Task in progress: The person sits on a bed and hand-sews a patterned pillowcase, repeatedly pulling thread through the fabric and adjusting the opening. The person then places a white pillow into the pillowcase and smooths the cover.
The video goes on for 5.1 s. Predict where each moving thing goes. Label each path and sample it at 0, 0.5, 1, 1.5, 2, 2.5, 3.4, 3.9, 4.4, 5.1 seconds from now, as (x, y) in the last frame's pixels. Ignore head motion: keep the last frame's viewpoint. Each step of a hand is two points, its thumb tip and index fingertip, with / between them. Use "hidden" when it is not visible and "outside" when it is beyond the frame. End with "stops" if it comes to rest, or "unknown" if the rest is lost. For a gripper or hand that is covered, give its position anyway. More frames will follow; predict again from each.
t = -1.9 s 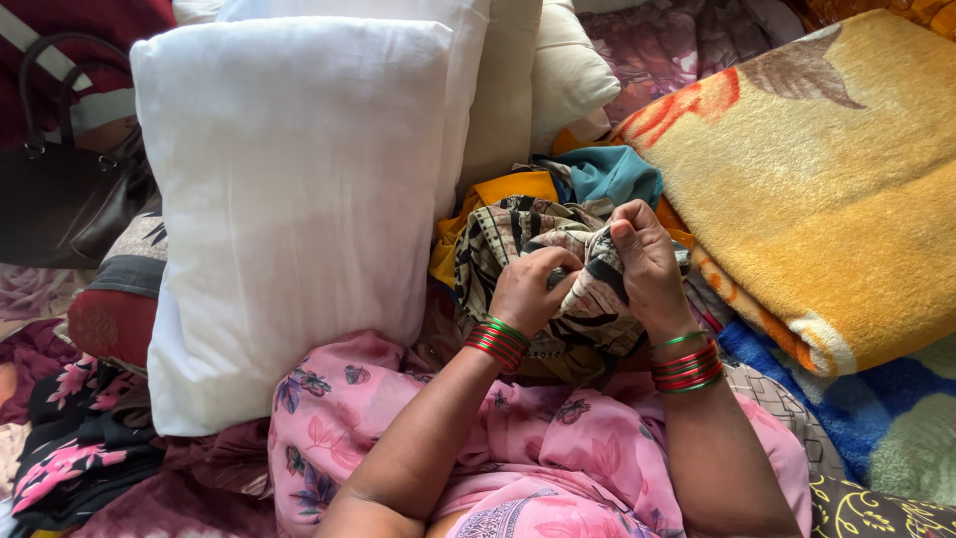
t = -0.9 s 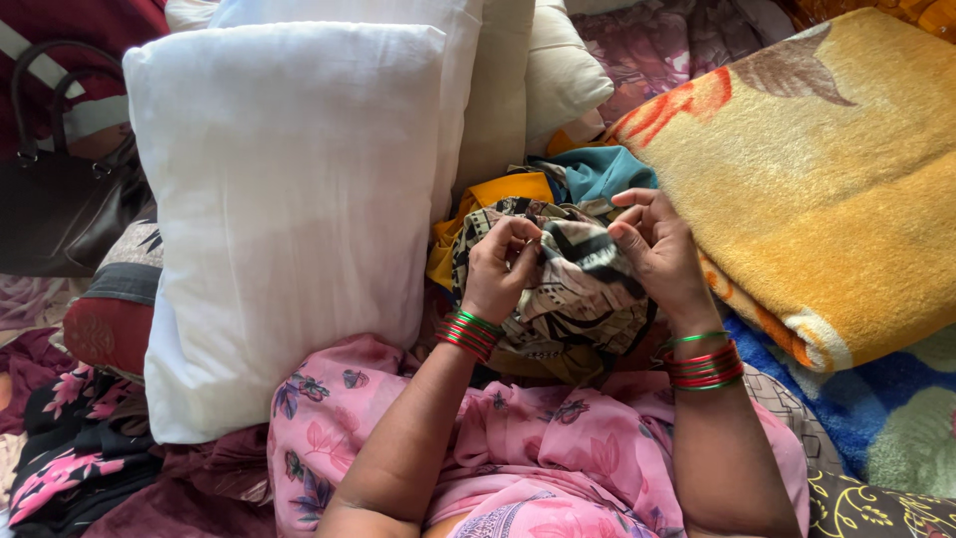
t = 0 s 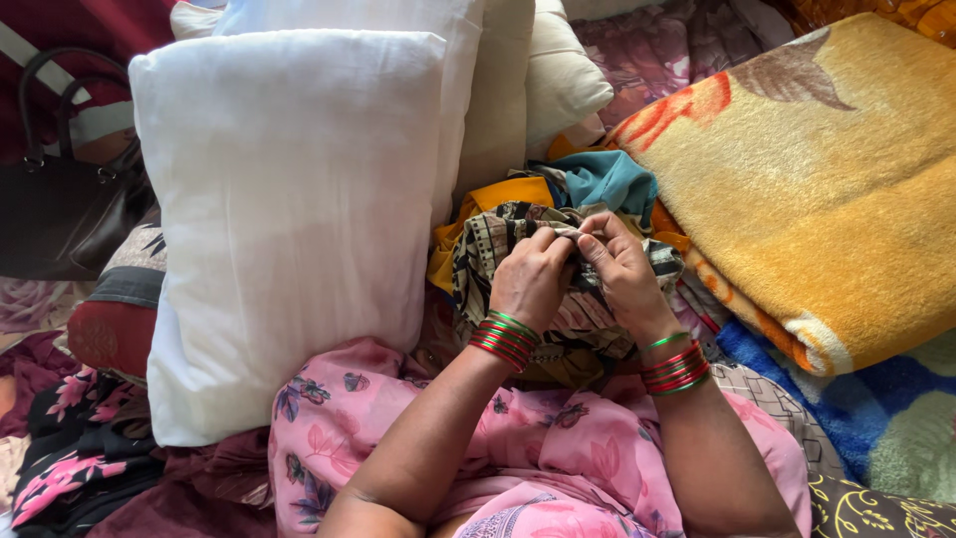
beige and black patterned pillowcase: (575, 281) (572, 279) (563, 291) (575, 276) (553, 276) (563, 274) (611, 197) (531, 243) (578, 283) (589, 259)
left hand: (573, 263)/(571, 247) (568, 266)/(562, 255) (552, 243)/(542, 243) (538, 230)/(520, 197) (450, 197)/(449, 201) (578, 277)/(559, 201) (398, 193)/(397, 175) (398, 192)/(403, 181) (571, 262)/(577, 222) (444, 184)/(444, 179)
right hand: (581, 238)/(577, 234) (588, 241)/(594, 224) (563, 297)/(571, 236) (604, 243)/(614, 230) (640, 264)/(627, 234) (587, 259)/(604, 245) (820, 206)/(797, 216) (614, 267)/(615, 271) (578, 290)/(584, 231) (671, 245)/(696, 206)

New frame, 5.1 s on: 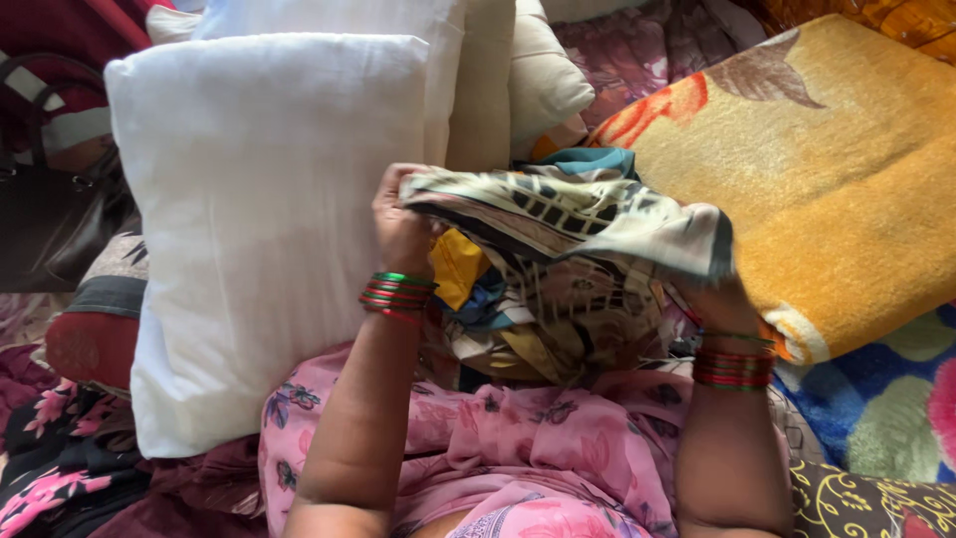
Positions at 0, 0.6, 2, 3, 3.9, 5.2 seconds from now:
beige and black patterned pillowcase: (571, 251) (579, 248) (579, 178) (540, 229) (545, 243) (540, 256)
left hand: (428, 182)/(427, 177) (498, 195)/(500, 192) (468, 149)/(471, 140) (420, 177)/(441, 188) (488, 198)/(509, 201) (490, 235)/(499, 227)
right hand: (650, 235)/(674, 197) (655, 237)/(700, 193) (738, 151)/(790, 105) (630, 175)/(624, 170) (513, 259)/(514, 211) (513, 236)/(513, 223)

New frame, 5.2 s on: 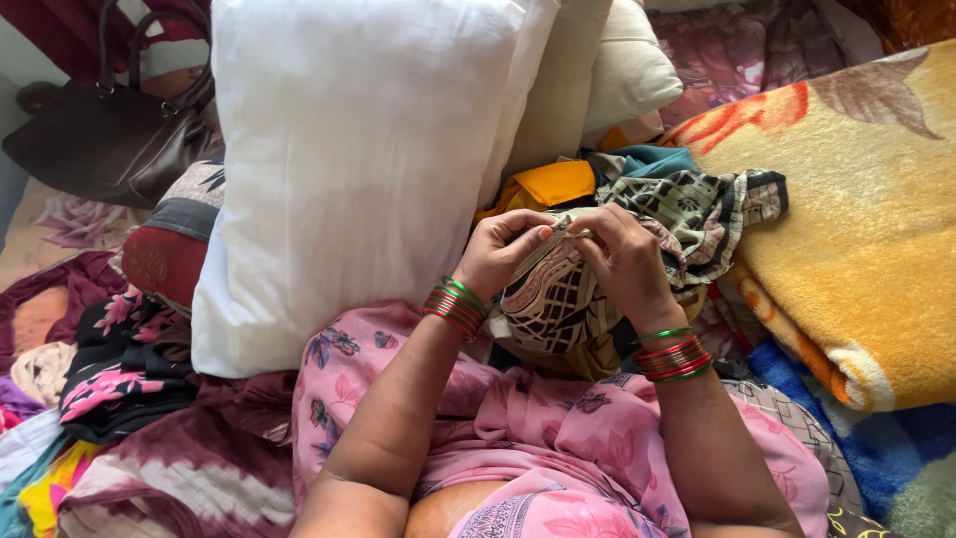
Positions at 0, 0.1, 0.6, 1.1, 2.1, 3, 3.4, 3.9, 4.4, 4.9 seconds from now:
beige and black patterned pillowcase: (597, 262) (594, 262) (653, 244) (567, 270) (582, 277) (546, 296) (591, 284) (528, 310) (550, 316) (549, 313)
left hand: (549, 231)/(559, 225) (557, 239)/(562, 225) (531, 300)/(535, 282) (385, 140)/(394, 139) (458, 169)/(448, 167) (509, 211)/(527, 206) (476, 191)/(492, 206) (406, 191)/(450, 208) (507, 221)/(551, 219) (544, 238)/(545, 243)
right hand: (574, 236)/(578, 224) (579, 232)/(585, 225) (845, 179)/(858, 188) (645, 263)/(630, 246) (639, 264)/(631, 240) (591, 300)/(584, 294) (747, 267)/(723, 260) (566, 263)/(559, 244) (557, 261)/(560, 230) (582, 232)/(596, 218)

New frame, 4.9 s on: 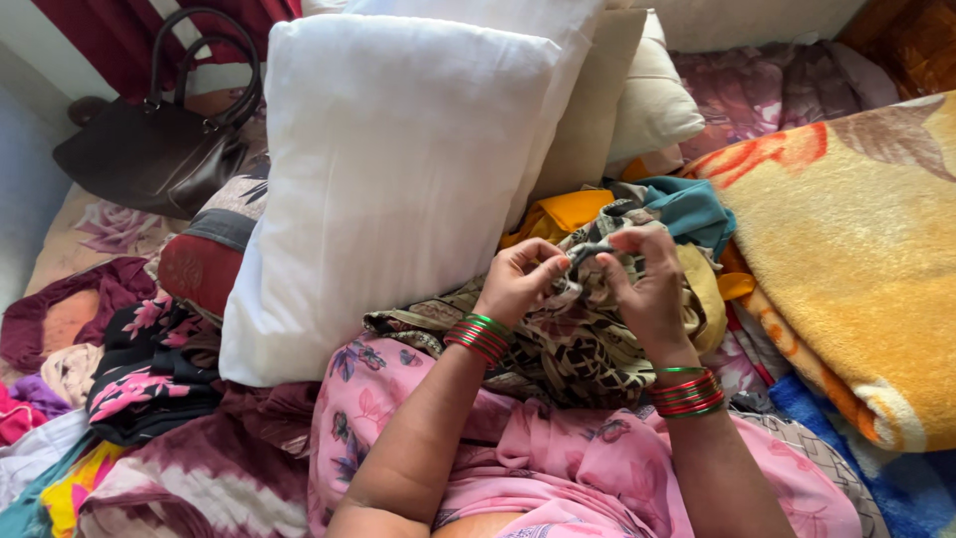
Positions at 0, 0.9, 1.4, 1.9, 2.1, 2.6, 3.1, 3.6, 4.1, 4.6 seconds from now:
beige and black patterned pillowcase: (568, 332) (562, 332) (568, 336) (573, 334) (556, 313) (568, 326) (563, 327) (565, 335) (559, 330) (566, 341)
left hand: (565, 258)/(565, 263) (557, 255)/(554, 253) (581, 275)/(570, 261) (549, 272)/(555, 256) (457, 220)/(456, 194) (581, 278)/(578, 223) (571, 279)/(561, 262) (598, 285)/(596, 268) (569, 283)/(575, 268) (571, 274)/(570, 272)
right hand: (604, 253)/(618, 241) (586, 263)/(585, 274) (586, 268)/(586, 270) (597, 297)/(590, 269) (647, 285)/(634, 259) (596, 266)/(604, 249) (596, 276)/(601, 264) (601, 257)/(599, 267) (586, 285)/(583, 282) (597, 282)/(592, 278)

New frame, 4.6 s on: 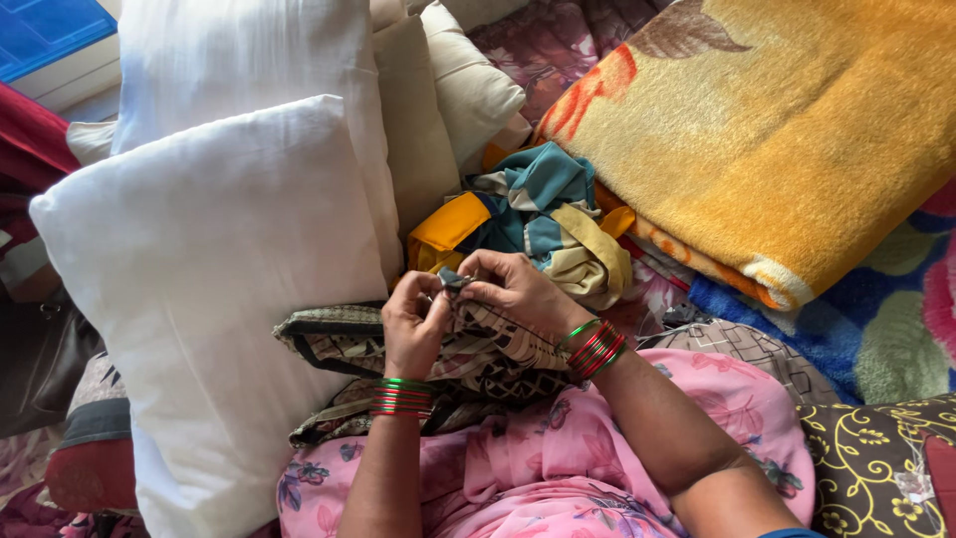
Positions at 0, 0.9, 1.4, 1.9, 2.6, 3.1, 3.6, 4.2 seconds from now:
beige and black patterned pillowcase: (466, 356) (486, 260) (455, 269) (458, 294) (488, 278) (508, 280) (522, 281) (484, 256)
left hand: (444, 290)/(442, 289) (479, 283)/(464, 242) (490, 326)/(483, 311) (389, 233)/(413, 219) (451, 293)/(447, 277) (505, 373)/(534, 331) (486, 308)/(476, 291) (382, 221)/(329, 223)
right hand: (464, 290)/(461, 286) (565, 199)/(575, 165) (480, 310)/(481, 299) (495, 294)/(498, 242) (538, 268)/(521, 257) (548, 219)/(522, 218) (537, 228)/(522, 196) (566, 202)/(551, 205)

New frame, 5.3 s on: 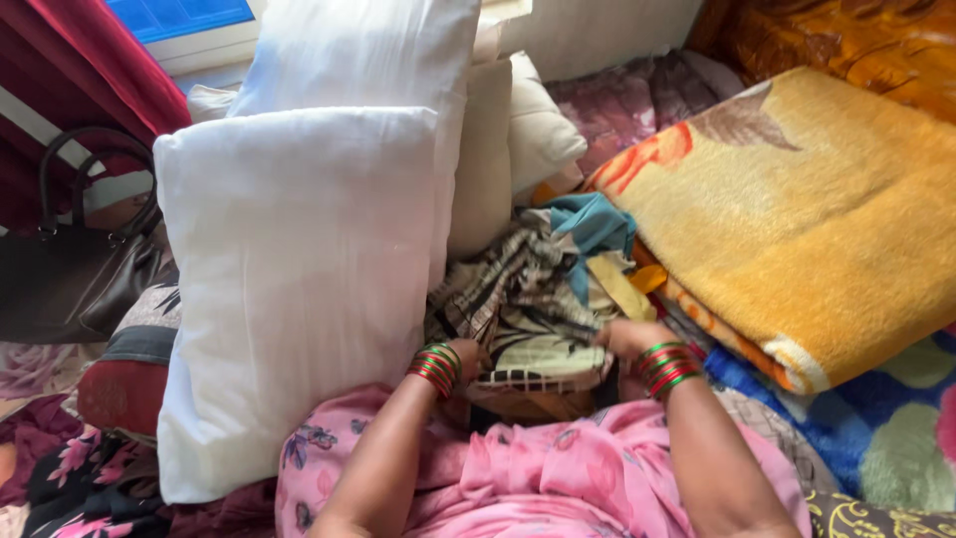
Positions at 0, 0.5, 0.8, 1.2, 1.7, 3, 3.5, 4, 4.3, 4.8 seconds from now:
beige and black patterned pillowcase: (523, 306) (531, 338) (535, 306) (536, 293) (529, 308) (521, 229) (520, 294) (560, 308) (531, 315) (517, 317)
left hand: (478, 351)/(487, 348) (480, 311)/(487, 287) (509, 363)/(500, 309) (471, 311)/(474, 291) (489, 342)/(493, 330) (505, 309)/(501, 286) (525, 306)/(526, 283) (523, 314)/(512, 274) (488, 271)/(504, 264) (472, 272)/(485, 250)
right hand: (609, 334)/(592, 329) (604, 343)/(589, 339) (606, 280)/(584, 266) (619, 266)/(601, 249) (603, 306)/(578, 297) (597, 289)/(574, 264) (546, 323)/(542, 285) (636, 236)/(598, 232) (576, 257)/(571, 237) (539, 279)/(545, 280)

